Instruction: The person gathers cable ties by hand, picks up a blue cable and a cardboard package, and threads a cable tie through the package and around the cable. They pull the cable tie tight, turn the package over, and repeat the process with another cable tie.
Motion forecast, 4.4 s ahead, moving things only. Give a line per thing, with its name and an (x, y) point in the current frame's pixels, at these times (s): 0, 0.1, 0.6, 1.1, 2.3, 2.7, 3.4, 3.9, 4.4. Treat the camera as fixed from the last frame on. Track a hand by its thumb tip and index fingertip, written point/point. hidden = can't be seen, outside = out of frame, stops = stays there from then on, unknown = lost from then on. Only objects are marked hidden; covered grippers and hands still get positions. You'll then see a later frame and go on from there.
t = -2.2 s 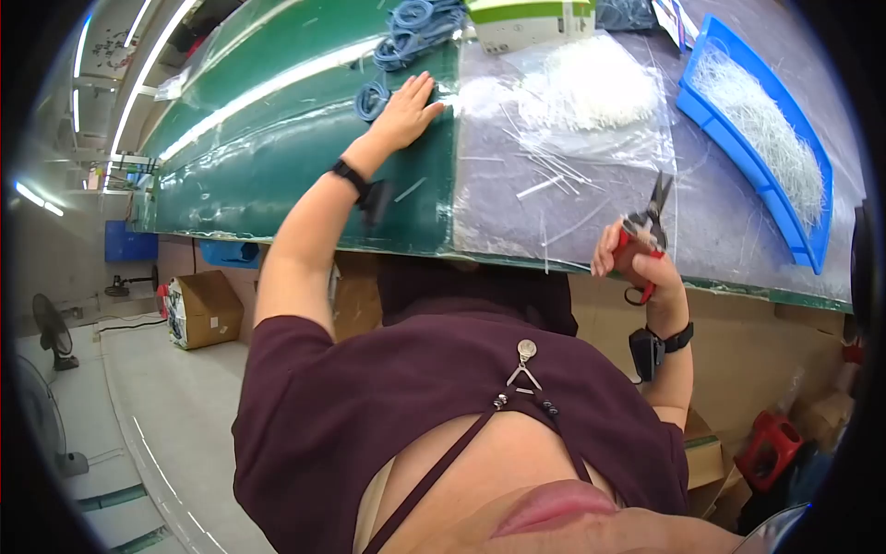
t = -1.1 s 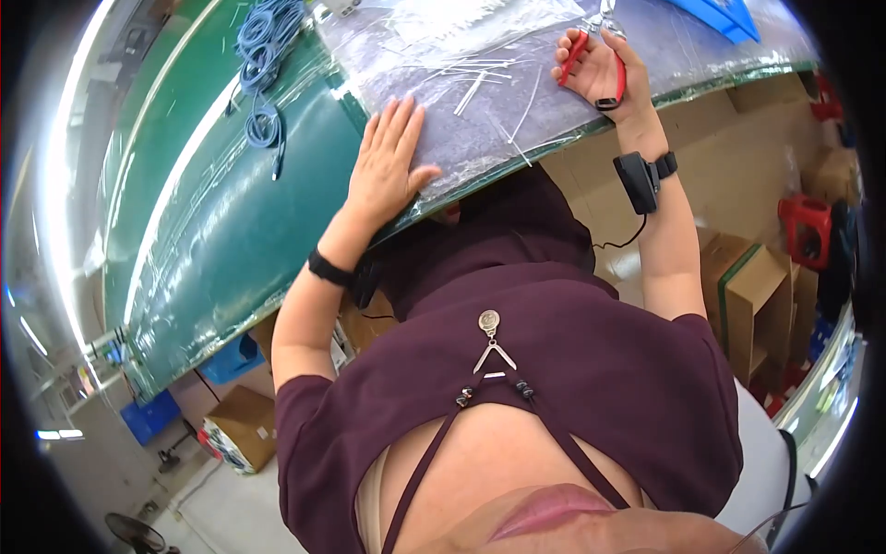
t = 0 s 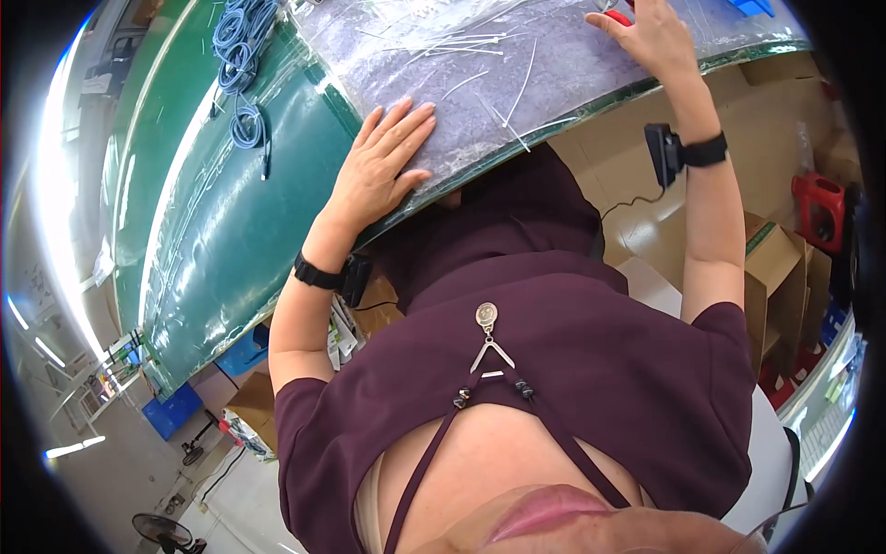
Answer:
bunch of loose white cable ties: (464, 46) (464, 46) (464, 46) (464, 46) (464, 46) (464, 46) (492, 36) (505, 49) (505, 49)
left hand: (436, 170)/(437, 117) (442, 175)/(445, 122) (503, 68)/(513, 41) (407, 74)/(397, 40) (342, 46)/(339, 41) (370, 51)/(380, 35) (464, 71)/(474, 37) (447, 76)/(453, 31) (441, 76)/(446, 38)
right hand: (617, 16)/outside (604, 15)/outside (565, 63)/(554, 50) (520, 50)/(493, 19) (539, 5)/outside (500, 36)/(492, 26) (540, 33)/(539, 29) outside (573, 41)/(552, 13)

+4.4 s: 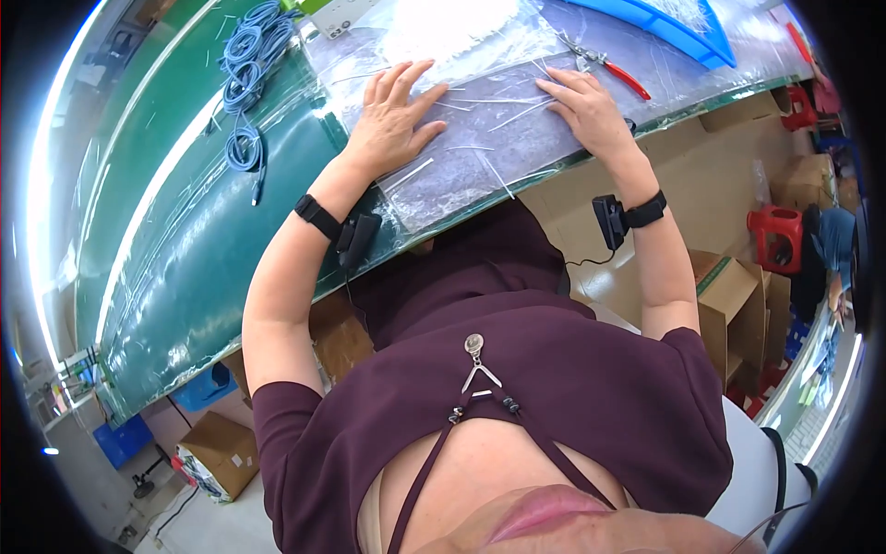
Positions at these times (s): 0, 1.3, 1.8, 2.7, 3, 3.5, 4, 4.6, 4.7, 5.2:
bunch of white cable tie offcuts: (443, 162) (443, 162) (443, 162) (443, 162) (443, 162) (443, 162) (443, 162) (443, 162) (443, 162) (479, 156)
bunch of loose white cable ties: (498, 105) (312, 123) (359, 84) (359, 83) (362, 77) (337, 96) (369, 89) (388, 91) stops
right hand: (557, 102)/(544, 76) (342, 125)/(331, 119) (373, 62)/(375, 56) (371, 63)/(378, 63) (361, 60)/(359, 51) (358, 129)/(346, 119) (383, 69)/(386, 67) (475, 109)/(474, 98) (504, 131)/(498, 113) (482, 154)/(474, 121)

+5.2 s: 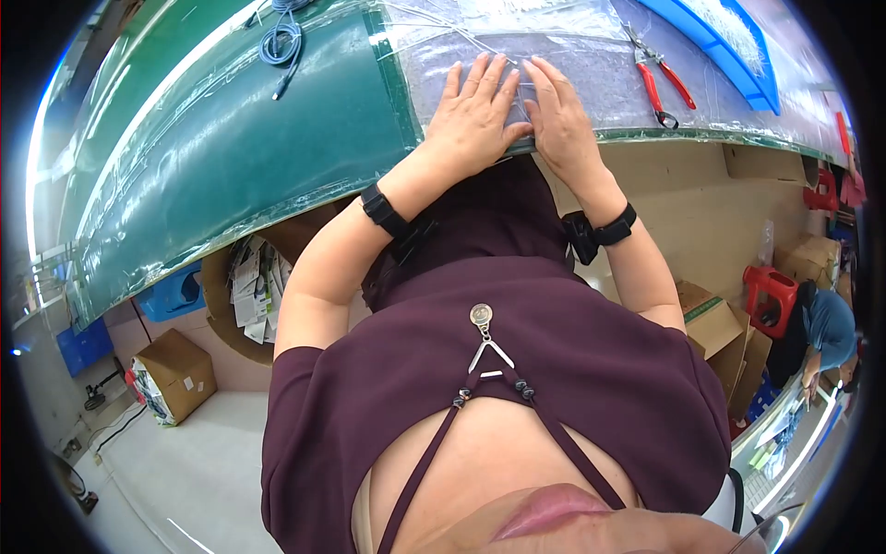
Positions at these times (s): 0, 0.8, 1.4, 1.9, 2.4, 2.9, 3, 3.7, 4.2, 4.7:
clear bag of white cable ties: (540, 7) (540, 7) (540, 7) (540, 7) (540, 7) outside outside outside outside outside
bunch of white cable tie offcuts: (515, 114) (476, 121) (639, 196) hidden hidden hidden hidden hidden hidden hidden
left hand: (525, 125)/(511, 73) (481, 171)/(507, 183) (584, 156)/(618, 164) outside outside (395, 18)/outside (400, 23)/(406, 5) (372, 10)/outside (328, 18)/outside (308, 4)/outside
right hand: (530, 98)/(532, 64) (482, 122)/(471, 88) (596, 168)/(595, 134) unknown

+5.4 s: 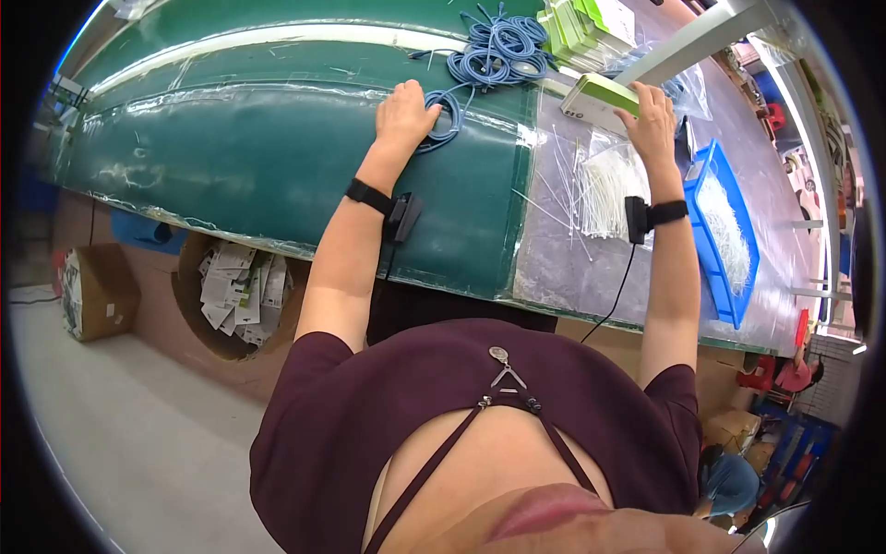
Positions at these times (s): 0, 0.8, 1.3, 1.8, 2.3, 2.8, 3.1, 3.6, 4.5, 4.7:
coiled blue cable: (438, 120) (449, 163) (454, 214) (549, 250) (564, 257) (560, 259) (559, 258) (558, 257) (581, 181) (573, 189)
pile of blue cables: (498, 51) (498, 51) (503, 58) (485, 68) (444, 96) stops
green and white cardboard package: (602, 105) (602, 105) (602, 105) (602, 105) (602, 105) (602, 105) (604, 103) (580, 95) (575, 138) (570, 148)
left hand: (440, 110)/(415, 95) (450, 145)/(465, 132) (490, 147)/(518, 130) (539, 55)/(546, 34) (488, 82)/(495, 58) (585, 108)/(581, 85) (583, 97)/(576, 72) (548, 85)/(539, 78) (549, 164)/(557, 165) (547, 169)/(551, 171)
right hand: (623, 105)/(633, 86) (457, 157)/(458, 151) (458, 207)/(446, 211) (562, 257)/(550, 247) (561, 278)/(555, 270) (552, 274)/(545, 273) (551, 271)/(543, 273) (555, 267)/(551, 264) (576, 197)/(570, 192) (569, 205)/(564, 202)

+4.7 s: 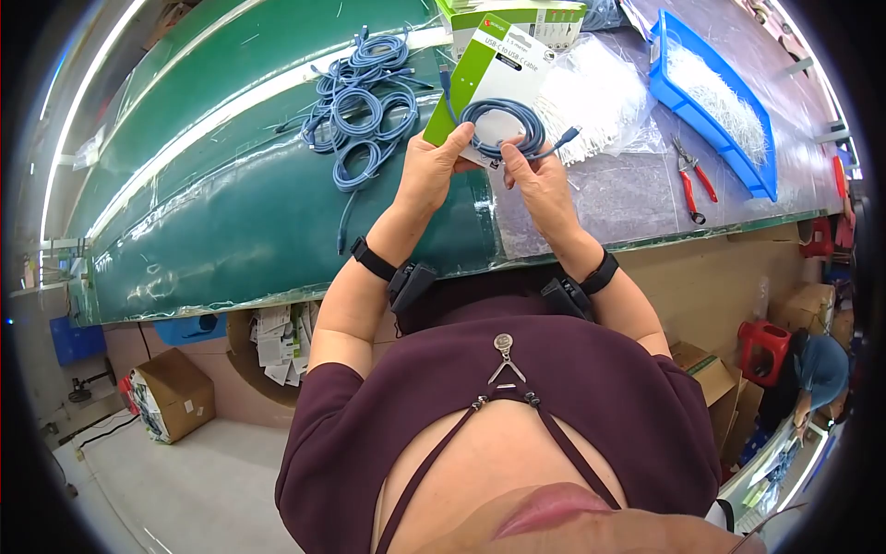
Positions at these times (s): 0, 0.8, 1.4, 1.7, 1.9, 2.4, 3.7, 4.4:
coiled blue cable: (501, 129) (547, 106) (482, 127) (492, 129) (490, 129) (483, 138) (477, 143) (477, 126)
green and white cardboard package: (490, 89) (485, 98) (478, 125) (485, 129) (486, 132) (481, 138) (469, 148) (456, 132)
left hand: (466, 123)/(476, 122) (472, 131)/(475, 123) (464, 133)/(467, 125) (474, 135)/(478, 123) (481, 142)/(482, 125) (478, 150)/(476, 130) (454, 148)/(457, 135) (468, 153)/(468, 135)
right hand: (506, 147)/(503, 145) (525, 121)/(545, 118) (516, 134)/(515, 107) (518, 173)/(502, 141) (510, 172)/(492, 129) (485, 174)/(472, 106) (509, 173)/(490, 149) (488, 158)/(480, 138)

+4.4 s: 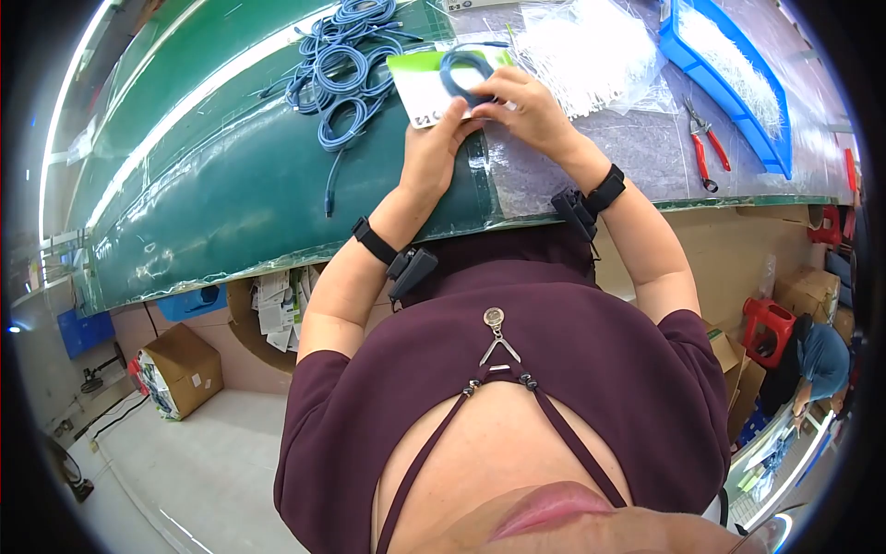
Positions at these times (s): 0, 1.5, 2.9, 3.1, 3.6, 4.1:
coiled blue cable: (468, 76) (419, 68) (414, 42) (360, 44) hidden hidden
green and white cardboard package: (446, 83) (436, 71) (451, 24) (369, 34) (285, 90) (284, 93)
white cable tie: hidden (529, 110) (478, 77) (443, 78) (380, 95) (374, 101)
left hand: (458, 105)/(458, 86) (418, 84)/(411, 70) (392, 60)/(422, 54) (347, 76)/(373, 58) (319, 93)/(320, 82) (318, 95)/(319, 84)
right hand: (480, 110)/(471, 89) (545, 111)/(544, 102) (505, 85)/(505, 77) (501, 79)/(497, 68) (465, 77)/(444, 60) (454, 85)/(437, 64)

